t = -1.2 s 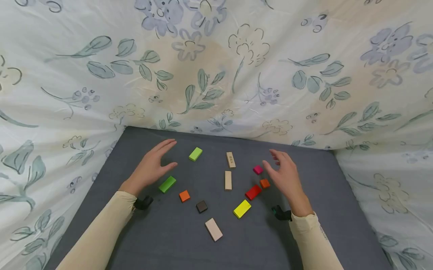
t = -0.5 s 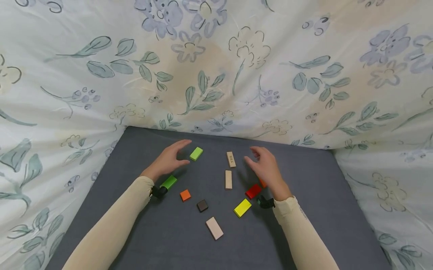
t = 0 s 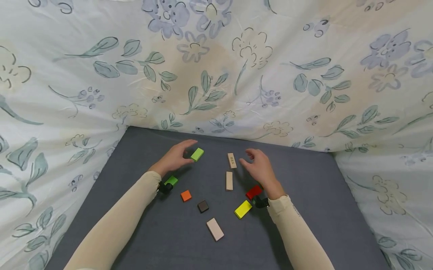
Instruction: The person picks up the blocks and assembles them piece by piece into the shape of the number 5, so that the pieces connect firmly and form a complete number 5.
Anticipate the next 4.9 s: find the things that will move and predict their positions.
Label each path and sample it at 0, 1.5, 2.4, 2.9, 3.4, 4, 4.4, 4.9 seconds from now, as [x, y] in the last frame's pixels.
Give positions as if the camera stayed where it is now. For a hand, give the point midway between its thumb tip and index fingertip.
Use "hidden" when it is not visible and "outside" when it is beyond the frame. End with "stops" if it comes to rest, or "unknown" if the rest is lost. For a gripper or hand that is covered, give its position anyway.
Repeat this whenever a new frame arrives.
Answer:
lime green rectangular block: [198, 154] [197, 154] [199, 155] [203, 155] [207, 156] stops
wooden block with printed lettering: [232, 160] [232, 159] [231, 159] [229, 158] [226, 157] [224, 154] [223, 156] [220, 157]
left hand: [196, 152] [201, 154] [203, 154] [207, 155] [212, 157] [214, 156] stops
right hand: [244, 156] [233, 161] [234, 161] [233, 160] [230, 158] [228, 155] [227, 157] [225, 157]

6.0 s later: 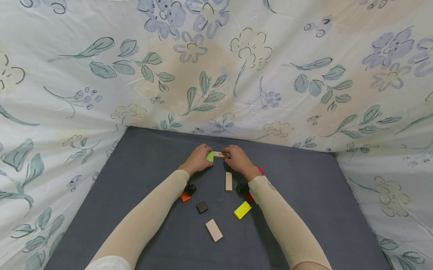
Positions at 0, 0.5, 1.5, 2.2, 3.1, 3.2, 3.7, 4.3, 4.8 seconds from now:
small magenta block: [260, 170] [260, 170] [257, 171] [255, 168] [234, 155] stops
right hand: [224, 155] [239, 148] [259, 169] [256, 169] [237, 156] stops

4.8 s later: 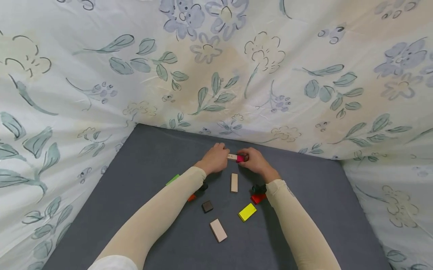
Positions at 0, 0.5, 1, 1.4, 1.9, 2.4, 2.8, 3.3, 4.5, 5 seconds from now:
darker green rectangular block: [173, 179] [173, 179] [173, 179] [173, 179] [176, 182] [178, 180] [186, 179] [200, 174] [216, 169] [216, 170]
left hand: [229, 155] [222, 149] [192, 163] [182, 185] [181, 184] [182, 182] [191, 181] [205, 175] [220, 171] [221, 172]
right hand: [240, 159] [240, 155] [233, 152] [229, 155] [226, 159] stops

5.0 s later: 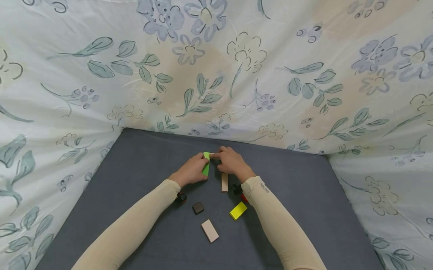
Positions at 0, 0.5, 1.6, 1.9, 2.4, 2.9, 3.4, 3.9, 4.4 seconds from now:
right hand: [215, 161] [215, 161] [215, 161] [215, 161] [217, 160] [222, 168] [225, 181] stops

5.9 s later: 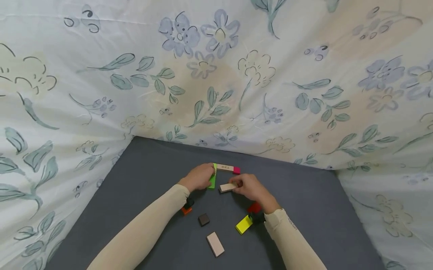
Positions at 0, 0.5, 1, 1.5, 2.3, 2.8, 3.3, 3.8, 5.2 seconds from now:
left hand: [214, 181] [214, 182] [214, 182] [213, 181] [213, 182] [216, 180] [218, 193] stops
right hand: [232, 188] [231, 187] [229, 188] [228, 188] [227, 189] [227, 189] [227, 190] [227, 190] [270, 195]

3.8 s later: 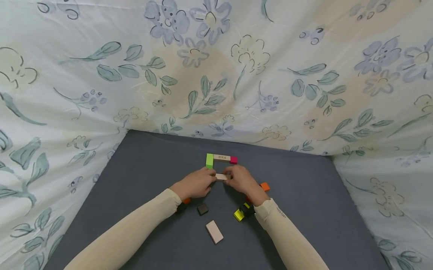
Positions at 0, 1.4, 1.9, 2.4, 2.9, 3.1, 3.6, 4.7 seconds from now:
small orange block: [265, 187] [265, 187] [265, 186] [264, 186] [261, 183] [259, 181] [252, 177] [236, 175]
right hand: [224, 179] [267, 182] [265, 188] [265, 188] [262, 185] [260, 182] [253, 179] [237, 178]

